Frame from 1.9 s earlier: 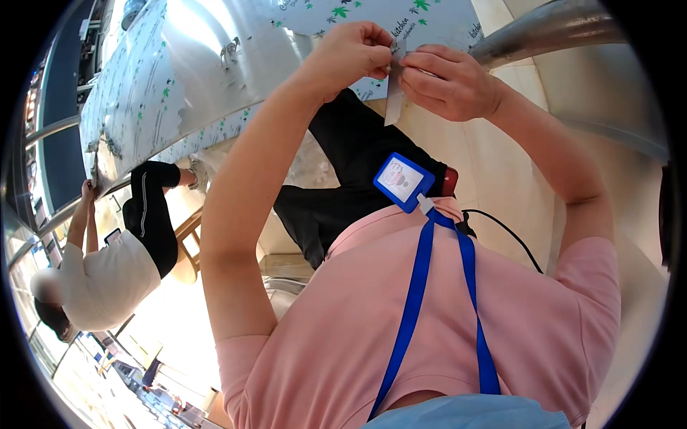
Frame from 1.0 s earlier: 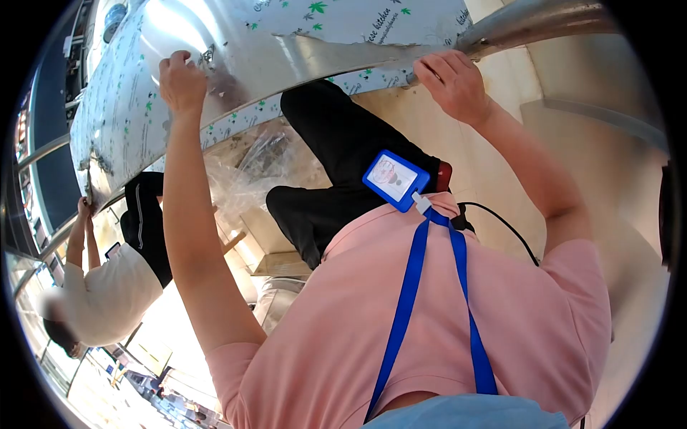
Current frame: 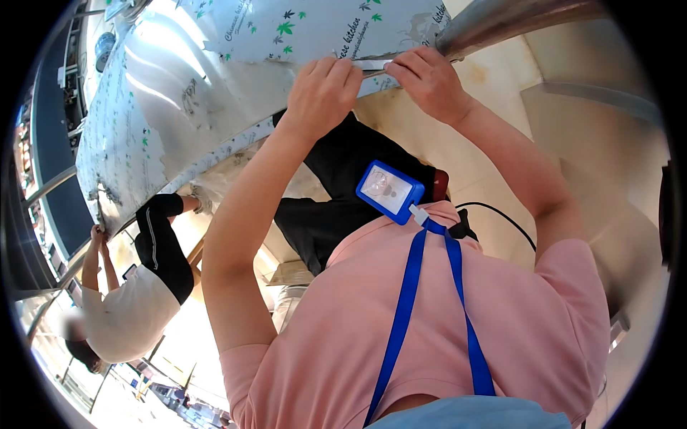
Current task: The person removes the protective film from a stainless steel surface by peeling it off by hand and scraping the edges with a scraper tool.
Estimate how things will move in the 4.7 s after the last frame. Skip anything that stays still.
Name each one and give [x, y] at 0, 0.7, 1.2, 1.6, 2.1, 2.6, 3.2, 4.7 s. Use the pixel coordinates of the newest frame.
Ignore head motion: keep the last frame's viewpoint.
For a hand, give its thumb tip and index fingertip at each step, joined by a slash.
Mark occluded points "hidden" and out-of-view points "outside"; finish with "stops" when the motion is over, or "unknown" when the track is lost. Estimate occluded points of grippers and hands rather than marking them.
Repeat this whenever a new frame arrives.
flat metal scraper blade: [371, 65] [367, 64] [355, 64] [341, 72] [331, 68] [329, 67] [190, 128] [164, 153]
left hand: [349, 82]/[355, 69] [349, 79]/[350, 69] [335, 80]/[336, 71] [324, 89]/[325, 81] [315, 85]/[317, 75] [315, 87]/[316, 74] [193, 135]/[190, 134] [306, 48]/[303, 43]
right hand: [404, 76]/[389, 66] [389, 74]/[385, 65] [377, 69]/[369, 64] [366, 81]/[364, 78] [354, 76]/[351, 72] [351, 74]/[345, 69] [317, 67]/[303, 56] [319, 48]/[325, 45]

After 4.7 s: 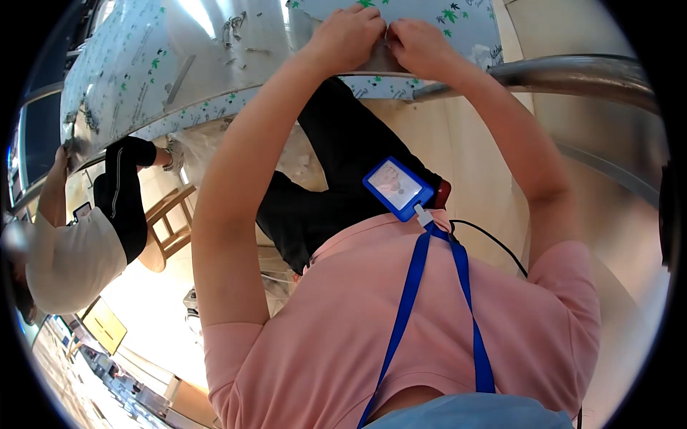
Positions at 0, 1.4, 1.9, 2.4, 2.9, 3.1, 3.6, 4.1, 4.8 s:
left hand: [377, 35]/[374, 29] [239, 14]/[248, 5] [217, 34]/[218, 32] [286, 4]/[272, 6] outside/[277, 8] outside/[277, 6] outside/[276, 4] outside [217, 22]/[218, 24]
right hand: [389, 40]/[393, 40] [333, 24]/[341, 21] [332, 19]/[339, 16] [324, 14]/[329, 12] [314, 17]/[325, 16] [317, 14]/[325, 14] [324, 0]/[333, 3] outside [342, 17]/[351, 17]

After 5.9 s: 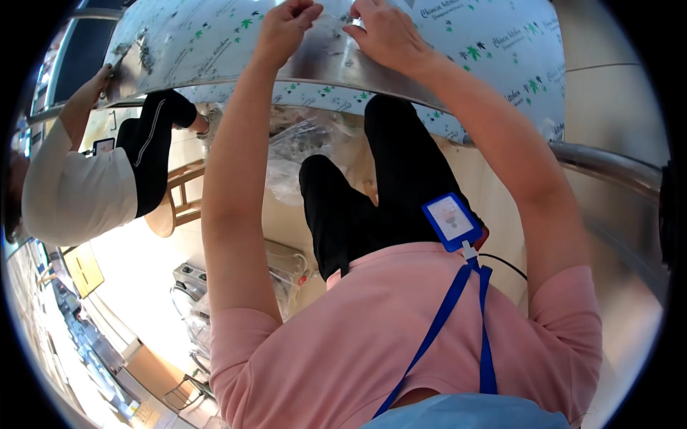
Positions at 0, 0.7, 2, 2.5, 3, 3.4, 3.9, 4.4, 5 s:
flat metal scraper blade: [272, 50] [272, 50] [265, 59] [356, 58] [455, 76] stops
left hand: [315, 4]/[313, 13] [256, 46]/[254, 43] outside outside [395, 33]/[393, 29] [430, 77]/[445, 71] [438, 78]/[442, 74] [433, 77]/[442, 72] [435, 74]/[433, 75]
right hand: [349, 20]/[353, 14] outside [272, 80]/[275, 47] [308, 89]/[301, 82] [466, 101]/[463, 92] [457, 96]/[460, 92] [458, 93]/[460, 92] [460, 92]/[462, 90] [456, 88]/[459, 89]

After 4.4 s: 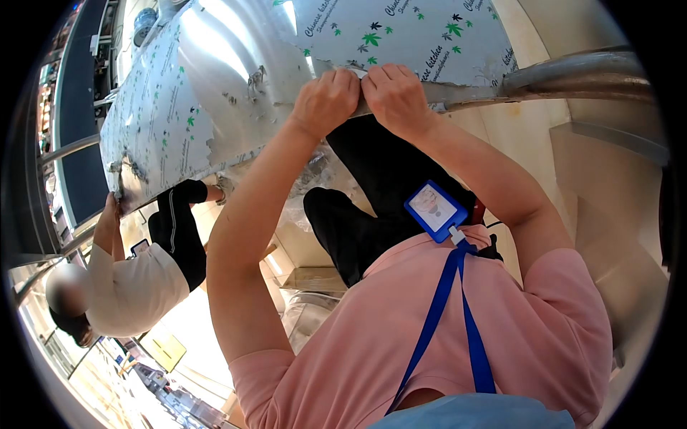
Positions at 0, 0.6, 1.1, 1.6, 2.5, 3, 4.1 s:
flat metal scraper blade: [361, 73] [360, 71] [349, 72] [347, 68] [330, 63] [320, 65] [310, 53]
left hand: [344, 88]/[349, 79] [344, 84]/[343, 87] [336, 90]/[336, 86] [335, 85]/[333, 85] [318, 76]/[318, 75] [305, 81]/[308, 71] [296, 67]/[298, 63]
right hand: [372, 90]/[373, 87] [367, 87]/[371, 86] [360, 88]/[363, 87] [356, 85]/[358, 84] [338, 78]/[340, 77] [331, 80]/[333, 80] [316, 69]/[317, 68]

